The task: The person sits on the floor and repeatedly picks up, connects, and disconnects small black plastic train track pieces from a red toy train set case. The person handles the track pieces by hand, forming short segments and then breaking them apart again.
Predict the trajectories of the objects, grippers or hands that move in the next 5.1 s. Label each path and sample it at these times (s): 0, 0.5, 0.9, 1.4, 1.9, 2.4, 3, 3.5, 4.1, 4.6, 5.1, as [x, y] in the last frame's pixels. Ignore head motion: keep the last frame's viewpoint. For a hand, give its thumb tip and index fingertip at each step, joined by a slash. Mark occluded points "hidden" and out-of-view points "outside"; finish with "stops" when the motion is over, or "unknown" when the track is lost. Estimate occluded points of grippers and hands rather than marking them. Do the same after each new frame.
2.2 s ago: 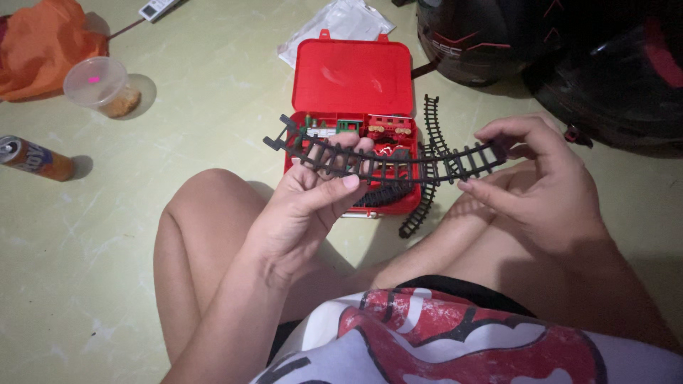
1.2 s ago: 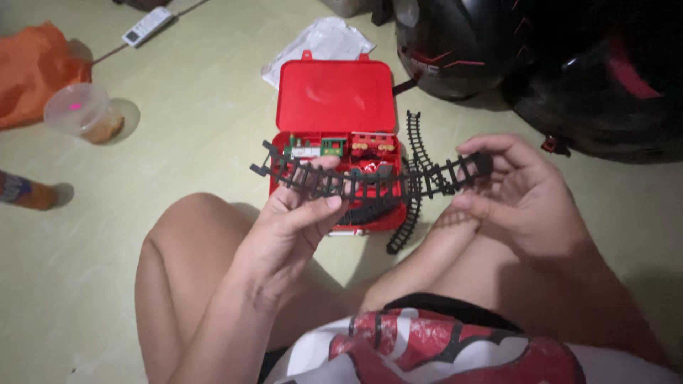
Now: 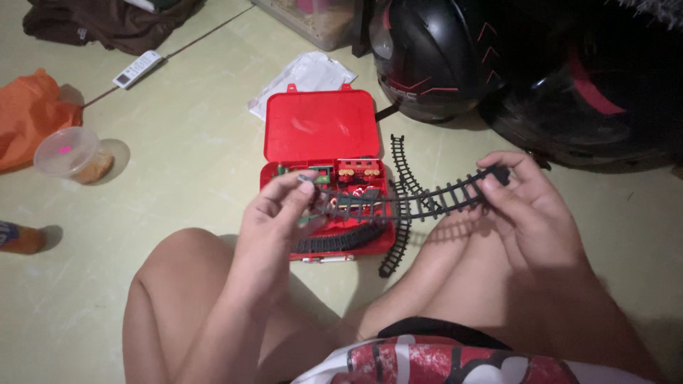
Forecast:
curved black train track piece: [401, 208] [446, 194] [369, 200] [360, 234] [347, 223] [354, 214] [367, 208] [374, 227] [368, 216] [374, 200] [374, 190]
left hand: [308, 189]/[318, 181] [329, 217]/[339, 216] [373, 240]/[380, 229] [354, 227]/[360, 226] [324, 215]/[332, 214] [317, 207]/[330, 214] [318, 215]/[270, 183] [341, 241]/[348, 208] [330, 224]/[338, 207] [313, 209]/[301, 188] [284, 199]/[284, 198]
right hand: [493, 182]/[483, 163] [421, 232]/[419, 157] [356, 262]/[367, 218] [371, 257]/[353, 208] [421, 215]/[420, 202] [449, 191]/[431, 195] [454, 186]/[442, 186] [449, 180]/[425, 194] [427, 218]/[421, 214] [451, 197]/[436, 195] [460, 189]/[444, 190]

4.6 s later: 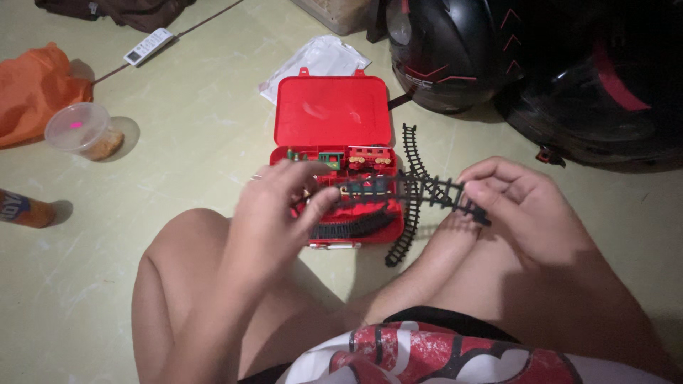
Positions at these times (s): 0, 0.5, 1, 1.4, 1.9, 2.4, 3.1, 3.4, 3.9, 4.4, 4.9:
curved black train track piece: [395, 187] [395, 176] [393, 176] [390, 180] [381, 177] [372, 174] [369, 169] [367, 166] [357, 178] [390, 234] [393, 271]
left hand: [333, 192]/[322, 171] [304, 181]/[303, 181] [291, 186]/[294, 173] [280, 196]/[282, 181] [266, 195]/[268, 183] [260, 192]/[262, 178] [260, 186]/[262, 175] [260, 182]/[263, 178] [268, 177]/[273, 180] [351, 180]/[353, 178] [418, 220]/[413, 211]
right hand: [473, 187]/[458, 185] [485, 178]/[467, 179] [480, 190]/[461, 179] [483, 196]/[461, 181] [473, 198]/[453, 184] [465, 198]/[448, 185] [468, 193]/[455, 191] [469, 190]/[457, 190] [442, 220]/[434, 222] [411, 257]/[398, 215] [409, 252]/[396, 234]

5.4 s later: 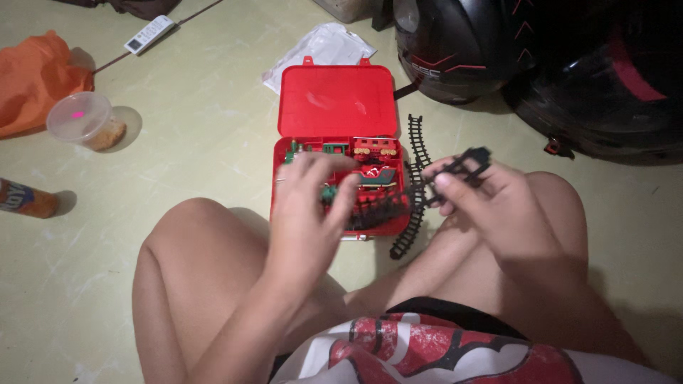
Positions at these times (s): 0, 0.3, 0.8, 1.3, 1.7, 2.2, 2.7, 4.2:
curved black train track piece: [391, 205] [401, 190] [396, 187] [375, 189] [373, 191] [373, 191] [371, 186] [392, 193]
left hand: [355, 180]/[349, 165] [315, 171]/[309, 156] [299, 157]/[304, 150] [281, 158]/[283, 145] [287, 166]/[284, 145] [268, 156]/[278, 148] [276, 171]/[277, 136] [289, 176]/[303, 158]
right hand: [443, 184]/[430, 178] [471, 165]/[450, 161] [479, 159]/[454, 157] [464, 154]/[448, 149] [463, 163]/[448, 154] [475, 162]/[457, 155] [477, 158]/[459, 156] [503, 153]/[483, 153]

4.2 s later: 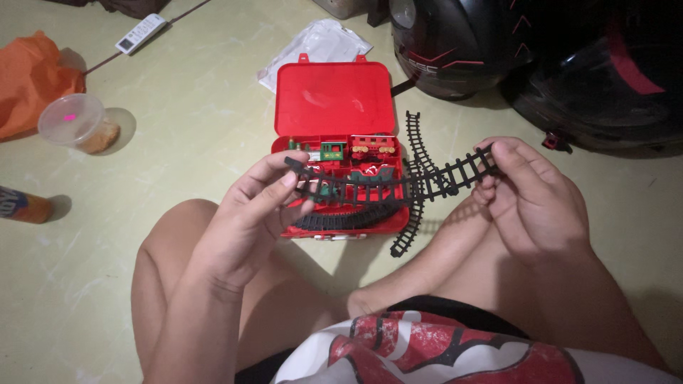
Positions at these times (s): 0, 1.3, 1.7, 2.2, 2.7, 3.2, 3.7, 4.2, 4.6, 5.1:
curved black train track piece: [395, 192] [389, 191] [388, 190] [374, 194] [390, 217] [373, 247] [385, 210] [382, 196] [376, 195] [383, 161]
left hand: [290, 176]/[303, 158] [281, 173]/[296, 169] [286, 178]/[294, 169] [310, 181]/[310, 174] [372, 189]/[368, 193] [376, 192]/[373, 190] [305, 171]/[300, 167] [274, 161]/[279, 168] [245, 154]/[263, 158] [244, 166]/[252, 153]
right hand: [506, 149]/[485, 149] [486, 161]/[469, 146] [483, 162]/[469, 148] [393, 230]/[396, 162] [384, 232]/[381, 203] [404, 209]/[397, 184] [468, 169]/[463, 159] [490, 157]/[469, 156] [514, 148]/[476, 155] [529, 146]/[485, 143]

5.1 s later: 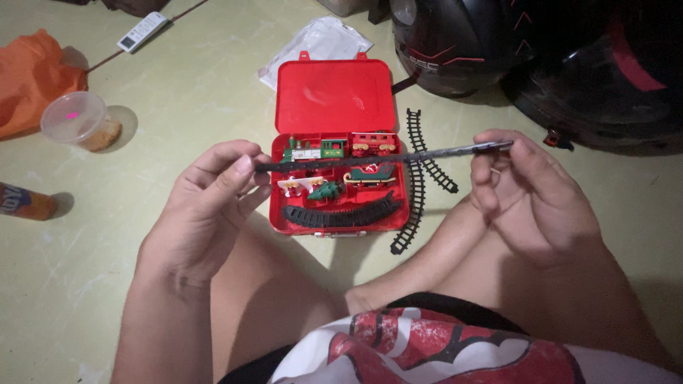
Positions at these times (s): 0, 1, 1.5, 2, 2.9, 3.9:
curved black train track piece: [382, 159] [375, 143] [375, 143] [381, 159] [371, 184] [344, 209]
left hand: [243, 164]/[251, 151] [262, 192]/[262, 161] [252, 185]/[257, 160] [255, 170]/[264, 161] [238, 163]/[245, 181] [283, 192]/[283, 192]
right hand: [528, 143]/[483, 141] [513, 158]/[505, 150] [511, 161]/[503, 145] [510, 162]/[488, 142] [519, 150]/[499, 161] [406, 188]/[407, 187]

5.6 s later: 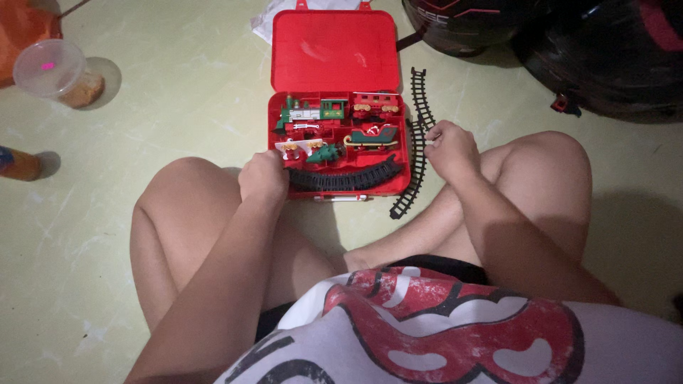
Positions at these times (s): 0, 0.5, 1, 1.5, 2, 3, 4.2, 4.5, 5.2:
curved black train track piece: [417, 171] [420, 170] [426, 162] [449, 134] [397, 144] [386, 137] [364, 150] stops
left hand: [279, 171]/[277, 167] [273, 160]/[274, 160] [277, 167]/[278, 162] [281, 157]/[277, 153] [315, 159]/[335, 173] [275, 165]/[294, 165] [286, 166]/[288, 151] [276, 150]/[288, 140] [261, 147]/[276, 141]
right hand: [431, 149]/[431, 139] [414, 161]/[432, 140] [412, 156]/[441, 126] [435, 139]/[443, 130] [408, 146]/[411, 141] [491, 114]/[480, 115] [463, 143]/[455, 128] [460, 138]/[447, 133] [462, 131]/[448, 130]

